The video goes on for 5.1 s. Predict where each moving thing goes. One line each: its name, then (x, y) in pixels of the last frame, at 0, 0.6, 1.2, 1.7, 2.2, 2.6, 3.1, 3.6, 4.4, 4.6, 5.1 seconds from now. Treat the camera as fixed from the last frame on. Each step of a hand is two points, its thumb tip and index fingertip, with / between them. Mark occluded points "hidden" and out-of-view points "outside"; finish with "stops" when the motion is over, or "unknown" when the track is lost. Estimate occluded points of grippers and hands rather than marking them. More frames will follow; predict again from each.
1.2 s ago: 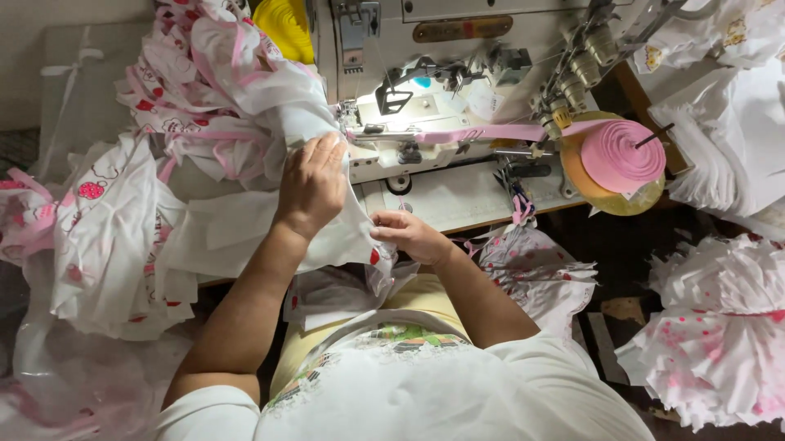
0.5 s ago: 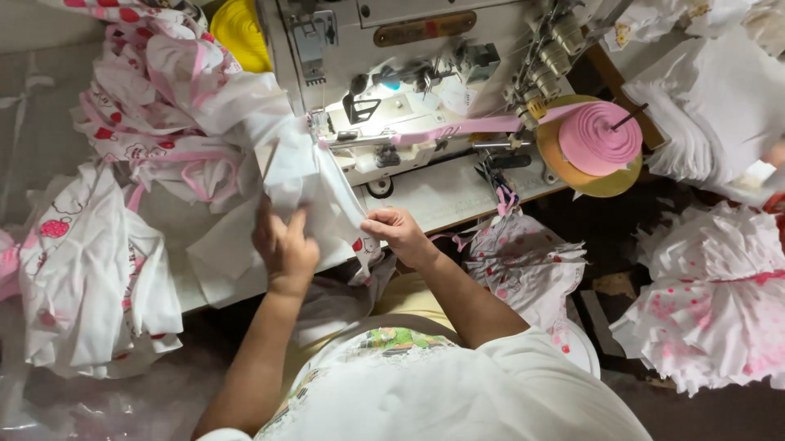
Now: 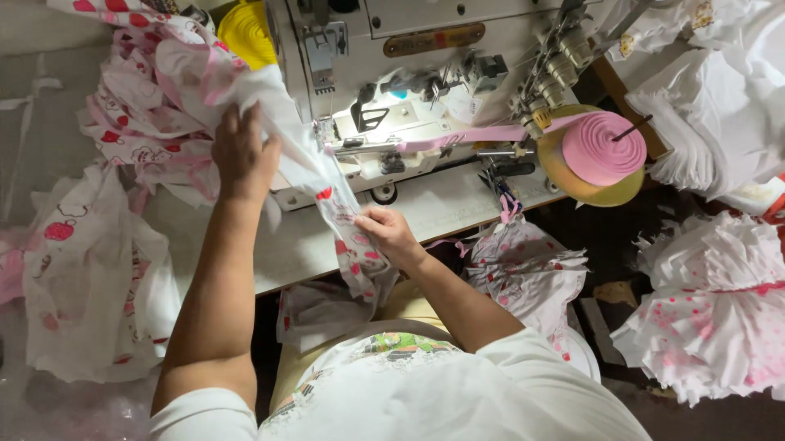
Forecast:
white garment with strawberry print and pink trim: (304, 165) (316, 187) (312, 193) (296, 168) (282, 143) (265, 110) (248, 139) (339, 238) (227, 207) (273, 211) (283, 208)
left hand: (271, 138)/(254, 110) (308, 269)/(316, 272) (305, 265)/(318, 258) (275, 139)/(271, 142) (318, 178)/(309, 151) (278, 117)/(283, 93) (236, 173)/(240, 152) (290, 280)/(287, 273) (210, 240)/(204, 234) (287, 188)/(285, 183) (325, 184)/(323, 155)
right hand: (350, 222)/(353, 232) (388, 253)/(380, 250) (350, 206)/(346, 215) (346, 192)/(346, 204) (346, 202)/(344, 182) (335, 178)/(327, 165) (362, 225)/(356, 198) (388, 229)/(387, 235) (273, 272)/(276, 249) (299, 243)/(294, 241) (325, 213)/(337, 157)

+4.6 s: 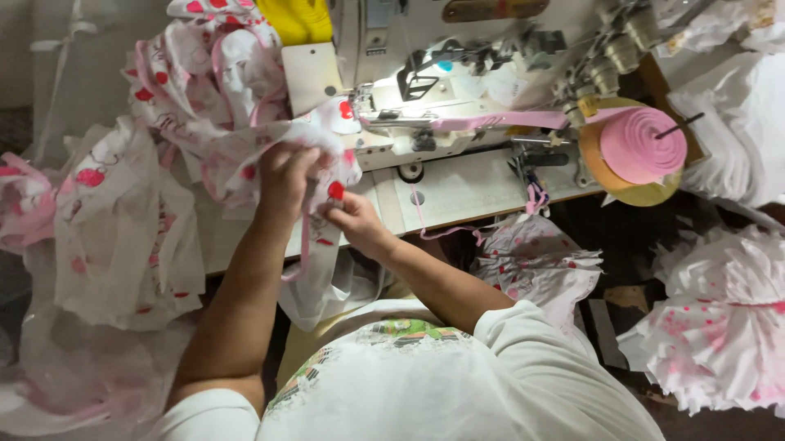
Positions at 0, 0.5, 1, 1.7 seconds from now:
white garment with strawberry print and pink trim: (300, 178) (312, 175) (341, 180) (329, 161)
left hand: (316, 156)/(315, 150) (355, 154)/(356, 124) (355, 146)/(352, 121) (360, 186)/(364, 180)
right hand: (323, 212)/(318, 210) (352, 184)/(368, 129) (401, 186)/(397, 192) (388, 179)/(391, 189)

